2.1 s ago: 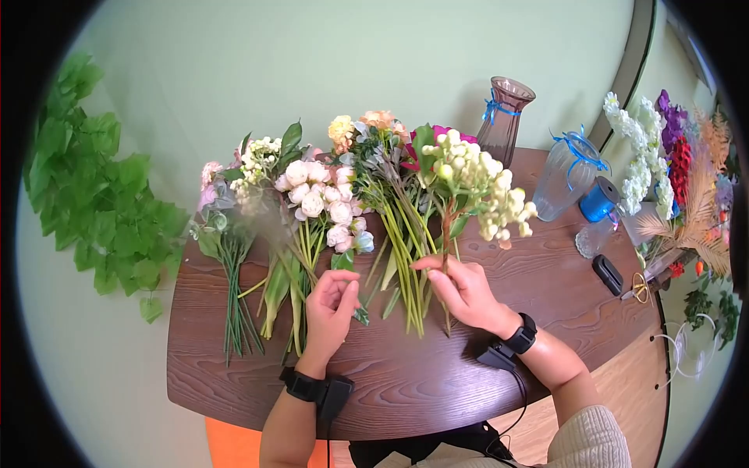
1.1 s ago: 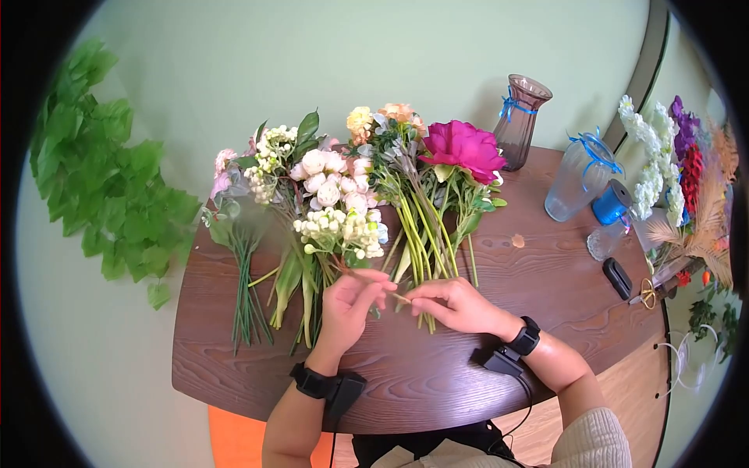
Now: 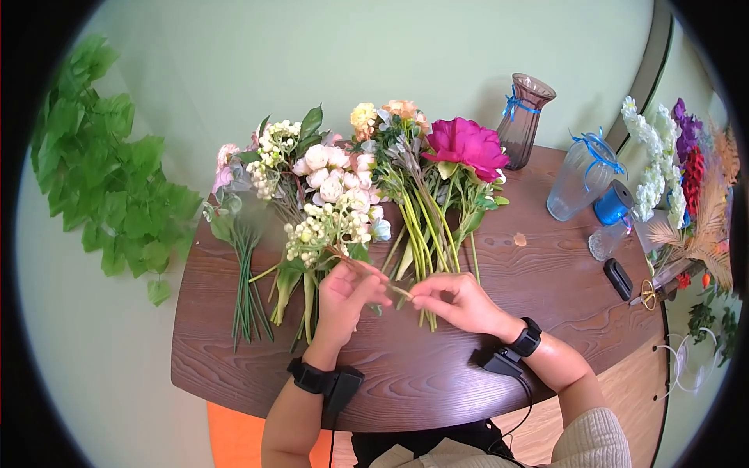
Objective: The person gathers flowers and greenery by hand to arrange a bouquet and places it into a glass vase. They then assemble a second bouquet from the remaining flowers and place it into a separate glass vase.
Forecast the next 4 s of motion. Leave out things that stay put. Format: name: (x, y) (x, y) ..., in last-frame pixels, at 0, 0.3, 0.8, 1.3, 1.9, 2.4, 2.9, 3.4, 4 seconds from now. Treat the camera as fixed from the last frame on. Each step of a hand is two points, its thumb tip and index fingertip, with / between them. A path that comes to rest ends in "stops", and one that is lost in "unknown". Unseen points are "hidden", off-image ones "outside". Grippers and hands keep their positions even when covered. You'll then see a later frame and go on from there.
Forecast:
left hand: (374, 276)/(373, 269) (372, 275)/(374, 270) (375, 278)/(375, 265) (370, 275)/(372, 264) (377, 286)/(376, 271) (382, 293)/(380, 279) (381, 292)/(380, 279) (375, 282)/(373, 271) (375, 282)/(372, 273)
right hand: (420, 303)/(412, 297) (417, 304)/(408, 300) (417, 304)/(403, 310) (417, 312)/(408, 315) (415, 314)/(409, 319) (415, 323)/(414, 322) (416, 324)/(413, 322) (449, 253)/(444, 260) (467, 233)/(476, 222)

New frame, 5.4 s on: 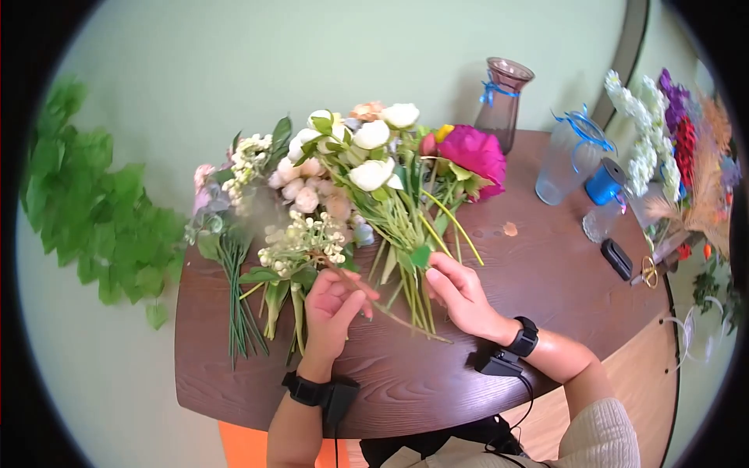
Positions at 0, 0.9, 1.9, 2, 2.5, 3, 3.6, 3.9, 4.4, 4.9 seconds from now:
cream berry sprig with brown stem: (321, 257) (308, 257) (217, 273) (216, 273) (217, 258) (215, 255) (200, 261) (201, 259) (210, 254) (234, 246)
white peony bunch: (384, 199) (473, 147) (508, 179) (508, 182) (533, 167) (534, 182) (525, 147) (499, 156) (486, 158) (469, 157)
large magenta peony: (470, 161) (484, 172) (484, 188) (484, 192) (494, 205) stops
left hand: (357, 293)/(351, 276) (354, 290)/(346, 274) (255, 286)/(251, 271) (248, 286)/(245, 271) (245, 286)/(245, 267) (246, 285)/(245, 265) (228, 287)/(227, 266) (230, 288)/(229, 267) (240, 285)/(242, 266) (265, 283)/(266, 264)
right hand: (425, 277)/(415, 261) (479, 200)/(472, 195) (489, 213)/(486, 206) (492, 220)/(489, 213) (529, 219)/(529, 206) (536, 224)/(537, 215) (531, 223)/(530, 206) (521, 228)/(497, 222) (482, 252)/(469, 239) (447, 276)/(436, 255)

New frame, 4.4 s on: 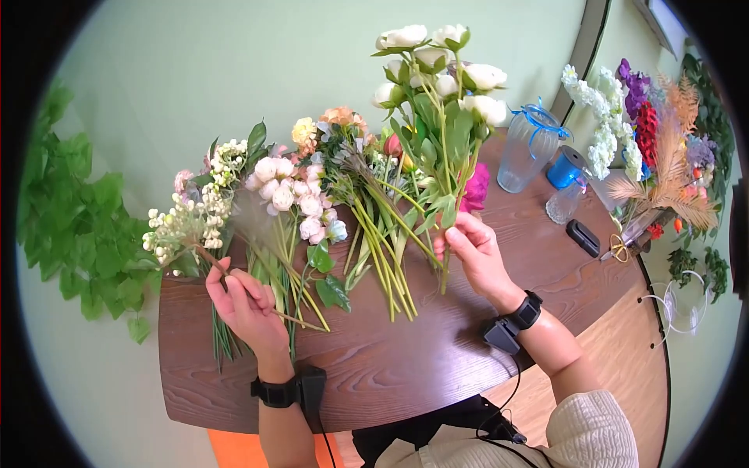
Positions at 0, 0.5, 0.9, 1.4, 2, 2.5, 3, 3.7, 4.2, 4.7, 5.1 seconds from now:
cream berry sprig with brown stem: (197, 248) (220, 239) (233, 240) (262, 229) (263, 235) (267, 233) hidden hidden hidden (293, 238) (393, 162)
white peony bunch: (445, 146) (429, 145) (378, 169) (374, 177) (355, 187) (342, 191) (308, 219) (304, 225) (310, 220) (325, 206) (420, 166)
left hand: (226, 277)/(226, 259) (249, 273)/(249, 255) (265, 274)/(265, 253) (305, 279)/(301, 257) (310, 282)/(302, 260) (311, 282)/(303, 258) (329, 289)/(317, 262) (334, 290)/(313, 262) (333, 283)/(315, 264) (339, 283)/(327, 262) (328, 275)/(327, 262)
right hand: (448, 230)/(435, 221) (417, 252)/(406, 235) (385, 271)/(372, 258) (377, 288)/(374, 270) (374, 293)/(379, 271) (376, 287)/(381, 269) (366, 306)/(366, 289) (365, 314)/(363, 306) (362, 315)/(363, 306) (367, 303)/(372, 301) (400, 249)/(400, 254)

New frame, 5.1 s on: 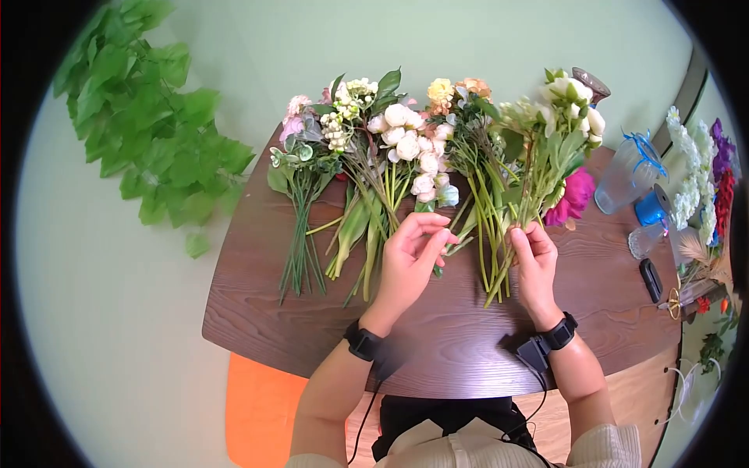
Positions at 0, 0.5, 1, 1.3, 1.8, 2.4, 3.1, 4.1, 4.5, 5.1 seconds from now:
cream berry sprig with brown stem: (529, 146) (546, 168) (561, 190) (534, 173) (497, 173) (469, 170) (458, 171) (446, 161) (429, 163) (457, 181)
white peony bunch: (552, 158) (563, 182) (577, 210) (578, 193) (566, 185) (546, 173) (516, 174) (515, 168) (553, 169) (503, 162)
left hand: (445, 234)/(445, 221) (428, 222)/(428, 214) (450, 236)/(451, 227) (475, 261)/(481, 235) (483, 274)/(488, 246) (474, 267)/(485, 251) (472, 264)/(485, 250) (471, 264)/(476, 248) (458, 241)/(466, 225) (456, 244)/(464, 235)
right hand: (514, 230)/(513, 235) (513, 227)/(513, 229) (506, 236)/(510, 229) (485, 266)/(492, 253) (477, 285)/(482, 269) (464, 287)/(470, 274) (470, 284)/(471, 275) (470, 287)/(465, 251) (487, 266)/(480, 256) (479, 278)/(485, 274)

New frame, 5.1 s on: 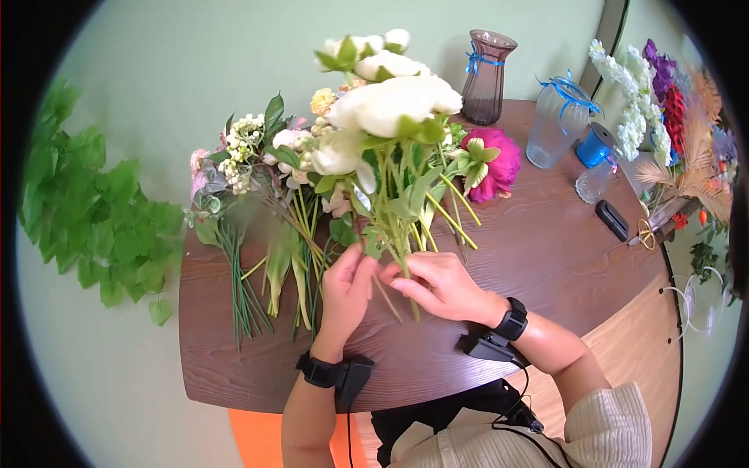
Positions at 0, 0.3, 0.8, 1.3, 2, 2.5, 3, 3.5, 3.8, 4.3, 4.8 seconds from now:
cream berry sprig with brown stem: (349, 193) (347, 203) stops
white peony bunch: (392, 158) (382, 165) (410, 158) (412, 154) (417, 147) (395, 151) (389, 152) (386, 159) stops
gray-green eucalyptus bunch: hidden hidden hidden (260, 198) (260, 198) (262, 197) (251, 201) (234, 204) (233, 204) (236, 207) (226, 205)
left hand: (369, 255)/(377, 242) (371, 258)/(377, 239) (339, 247)/(336, 226) (315, 248)/(306, 234) (303, 233)/(290, 218) (296, 236)/(281, 221) (287, 234)/(271, 221) (252, 253)/(241, 241) (262, 253)/(246, 244) (268, 257)/(246, 241) (245, 257)/(227, 244)
right hand: (396, 285)/(405, 278) (395, 287)/(393, 279) (396, 280)/(386, 269) (399, 277)/(389, 266) (406, 265)/(399, 260) (404, 265)/(398, 262) (402, 267)/(397, 260) stops

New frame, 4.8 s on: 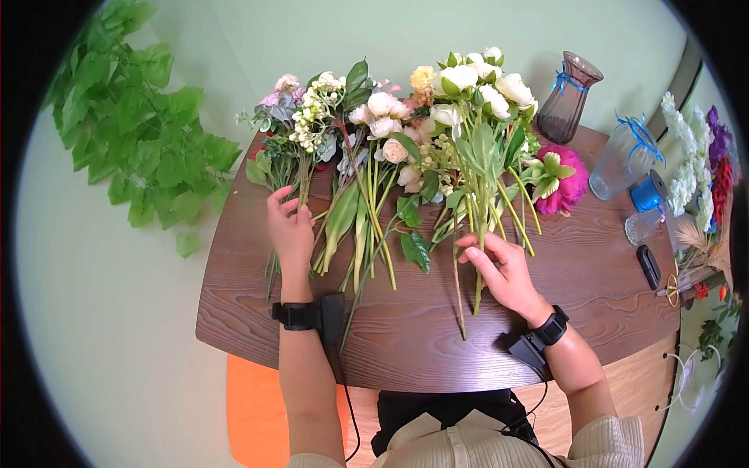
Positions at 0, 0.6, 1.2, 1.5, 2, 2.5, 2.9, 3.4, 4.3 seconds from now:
pale blue rose with leafy stem: hidden hidden hidden hidden hidden (420, 194) (369, 129) (364, 117) (406, 106)
gray-green eucalyptus bunch: (298, 150) (310, 158) stops
left hand: (305, 207)/(288, 189) (324, 203)/(318, 188) (367, 213)/(357, 196) (374, 215)/(357, 197) (393, 240)/(375, 230) (376, 241)/(365, 234) (351, 217)/(347, 218) (416, 212)/(420, 209) (463, 213)/(450, 199)
right hand: (470, 252)/(464, 245) (470, 250)/(463, 243) (470, 251)/(464, 243) (469, 251)/(464, 243) (471, 250)/(465, 242) (471, 251)/(466, 243) (474, 252)/(467, 243) (470, 263)/(461, 253) (461, 271)/(455, 270)

